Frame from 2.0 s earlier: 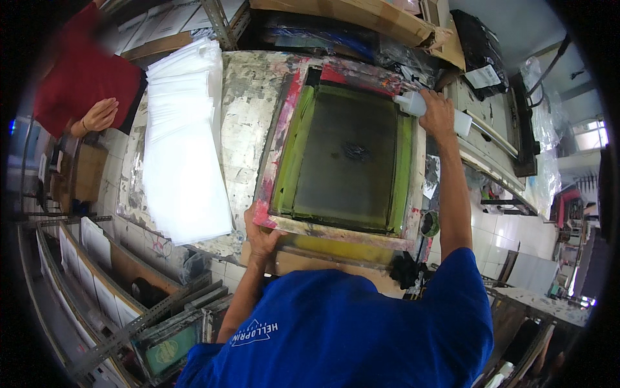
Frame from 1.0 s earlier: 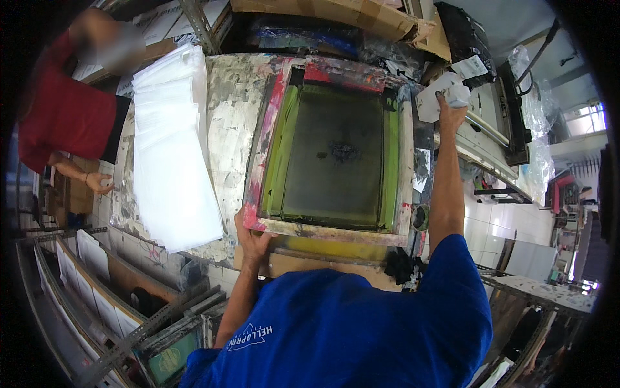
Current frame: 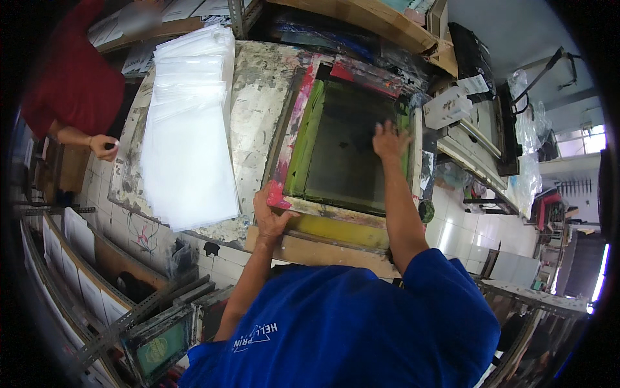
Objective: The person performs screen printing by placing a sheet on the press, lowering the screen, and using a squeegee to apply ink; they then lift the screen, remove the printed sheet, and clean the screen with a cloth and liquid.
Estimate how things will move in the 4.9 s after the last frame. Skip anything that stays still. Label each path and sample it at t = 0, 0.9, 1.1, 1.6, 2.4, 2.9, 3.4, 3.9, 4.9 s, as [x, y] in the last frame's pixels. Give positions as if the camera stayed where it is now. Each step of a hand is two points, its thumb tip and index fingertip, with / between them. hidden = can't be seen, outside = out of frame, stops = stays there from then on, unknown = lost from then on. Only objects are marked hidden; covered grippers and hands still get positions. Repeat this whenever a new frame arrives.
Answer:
small ink-soaked wad: [386, 136] hidden hidden hidden hidden hidden hidden [399, 121] hidden
left hand: [300, 213]/[273, 185] [294, 204]/[272, 181] [290, 205]/[269, 185] [293, 207]/[269, 183] [303, 213]/[277, 183] [300, 214]/[275, 186] [298, 212]/[273, 186] [292, 210]/[269, 187] [299, 218]/[270, 190]
right hand: [369, 124]/[378, 119] [316, 178]/[329, 163] [362, 193]/[371, 179] [378, 158]/[388, 145] [328, 108]/[335, 96] [361, 130]/[372, 125] [318, 196]/[328, 181] [387, 136]/[391, 126] [359, 82]/[369, 52]

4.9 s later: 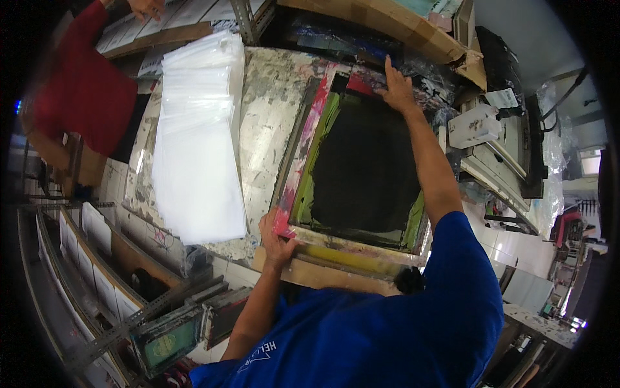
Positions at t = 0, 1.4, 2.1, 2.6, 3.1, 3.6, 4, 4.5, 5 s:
wooden printing screen with green mesh: [361, 165] [366, 160] [362, 167] [370, 166] [381, 164] [381, 164] [385, 162] [402, 161] [398, 164]
red paint-stained squeegee: [383, 88] [372, 222] [380, 90] [390, 83] stops
black cloth: [410, 280] [410, 280] [410, 280] [410, 280] [410, 280] [410, 280] [410, 280] [410, 280] [398, 265]
left hand: [307, 239]/[279, 209] [309, 238]/[278, 205] [300, 236]/[275, 210] [294, 232]/[265, 204] [295, 218]/[265, 189] [301, 224]/[266, 195] [297, 217]/[263, 184] [284, 184]/[265, 161] [285, 192]/[264, 166]
right hand: [377, 92]/[387, 58] [364, 232]/[363, 189] [371, 91]/[373, 61] [447, 179]/[449, 171] [436, 203]/[433, 200] [343, 201]/[341, 196] [420, 207]/[427, 200] [411, 274]/[424, 264] [400, 270]/[415, 255]

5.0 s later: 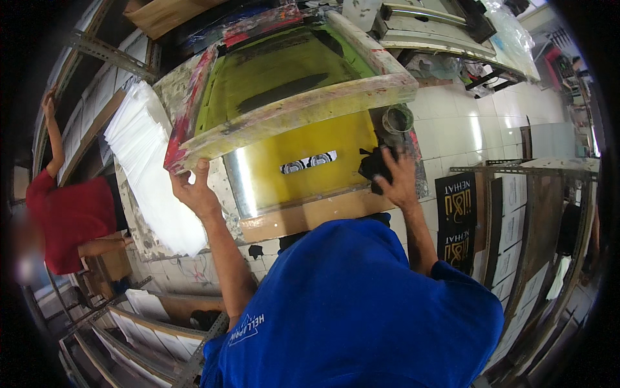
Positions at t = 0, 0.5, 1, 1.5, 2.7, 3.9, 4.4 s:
wooden printing screen with green mesh: [286, 76] [277, 87] [273, 89] [278, 91] [269, 88] [285, 101] [291, 109]
black cloth: [376, 167] hidden hidden hidden hidden [410, 146] [414, 170]
left hand: [204, 156]/[183, 150] [234, 175]/[191, 164] [239, 187]/[204, 176] [250, 190]/[212, 178] [246, 186]/[206, 174] [255, 194]/[218, 181] [261, 197]/[228, 184]
right hand: [385, 172]/[390, 149] [341, 109]/[339, 100] [293, 166]/[286, 156] [349, 127]/[347, 117] [313, 118]/[313, 109] [419, 143]/[412, 137] [413, 173]/[421, 158]

